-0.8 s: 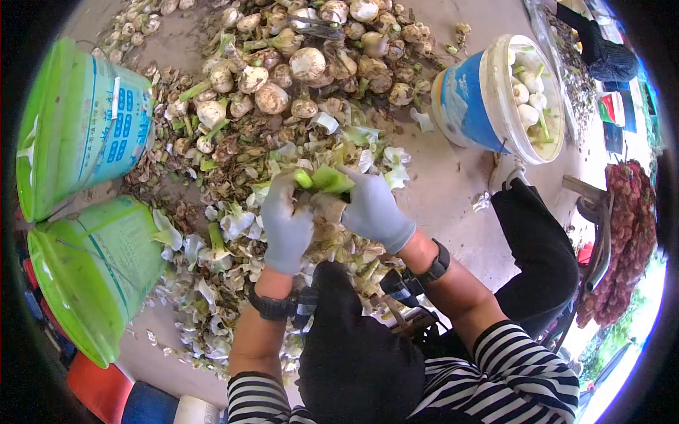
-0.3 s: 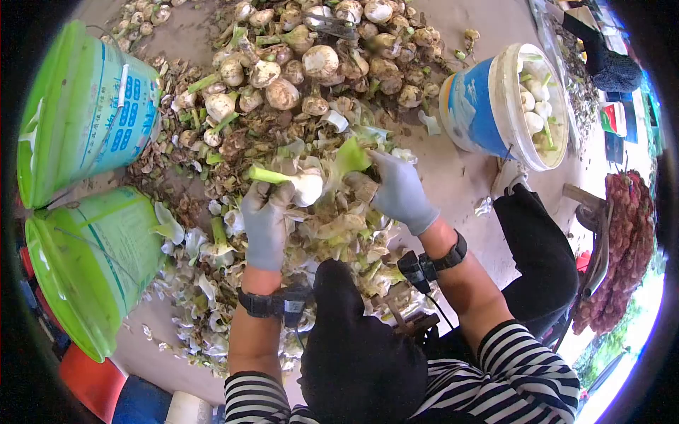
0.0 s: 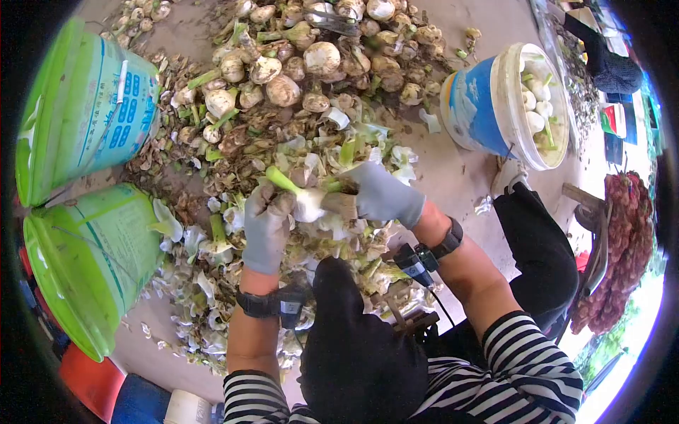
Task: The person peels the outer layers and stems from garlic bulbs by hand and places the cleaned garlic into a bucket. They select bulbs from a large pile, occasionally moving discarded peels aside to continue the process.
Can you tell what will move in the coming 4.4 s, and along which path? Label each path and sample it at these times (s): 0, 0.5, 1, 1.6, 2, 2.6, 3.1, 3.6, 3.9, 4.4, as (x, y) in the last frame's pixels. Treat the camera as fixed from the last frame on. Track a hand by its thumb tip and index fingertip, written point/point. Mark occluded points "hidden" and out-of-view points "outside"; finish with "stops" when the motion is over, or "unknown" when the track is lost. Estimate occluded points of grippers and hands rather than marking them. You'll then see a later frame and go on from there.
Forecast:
large white garlic bulb with green stem: (308, 205) (296, 188) (289, 204) (271, 188) hidden hidden hidden hidden hidden hidden
small garlic bulb with thin green stem: (211, 134) (211, 134) (211, 134) (211, 134) (211, 134) (310, 183) (321, 225) (317, 227) (299, 215) (309, 211)
left hand: (293, 194)/(294, 179) (266, 187)/(272, 171) (256, 208)/(266, 183) (239, 185)/(257, 172) (130, 182)/(131, 155) (315, 203)/(298, 168) (318, 233)/(316, 214) (318, 247)/(296, 216) (298, 240)/(294, 202) (302, 214)/(290, 196)
right hand: (337, 204)/(346, 194) (364, 197)/(363, 173) (346, 180)/(345, 172) (328, 232)/(308, 215) (323, 218)/(321, 184) (308, 175)/(310, 166) (333, 205)/(324, 195) (329, 220)/(317, 202) (323, 219)/(313, 192) (329, 218)/(319, 204)

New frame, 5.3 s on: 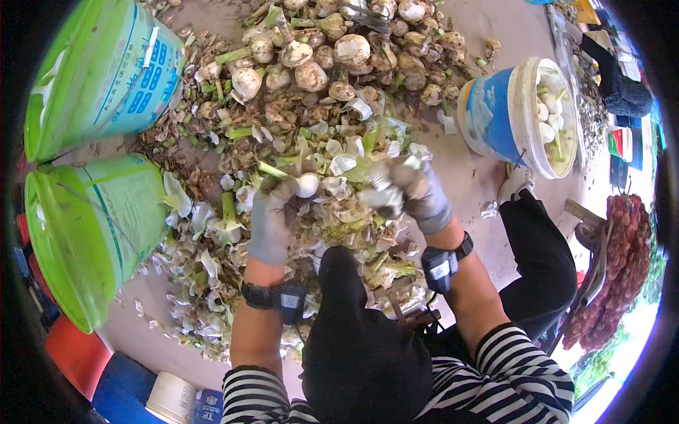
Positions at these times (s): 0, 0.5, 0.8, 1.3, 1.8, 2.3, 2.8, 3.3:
small garlic bulb with thin green stem: (306, 184) (317, 201) (312, 190) (308, 195) (518, 134) hidden hidden hidden
large garlic bulb with thick stalk: (246, 83) (246, 83) (246, 83) (246, 83) (246, 83) (253, 103) (310, 176) (313, 161)
left hand: (293, 179)/(298, 166) (308, 192)/(307, 175) (296, 182)/(301, 167) (294, 189)/(304, 170) (264, 132)/(265, 112) (269, 112)/(245, 86) (314, 192)/(297, 153) (324, 187)/(304, 146)
right hand: (390, 182)/(367, 173) (342, 206)/(343, 194) (350, 192)/(347, 177) (354, 178)/(356, 168) (519, 157)/(497, 132) (343, 147)/(337, 143) (333, 175)/(330, 163) (355, 161)/(345, 149)

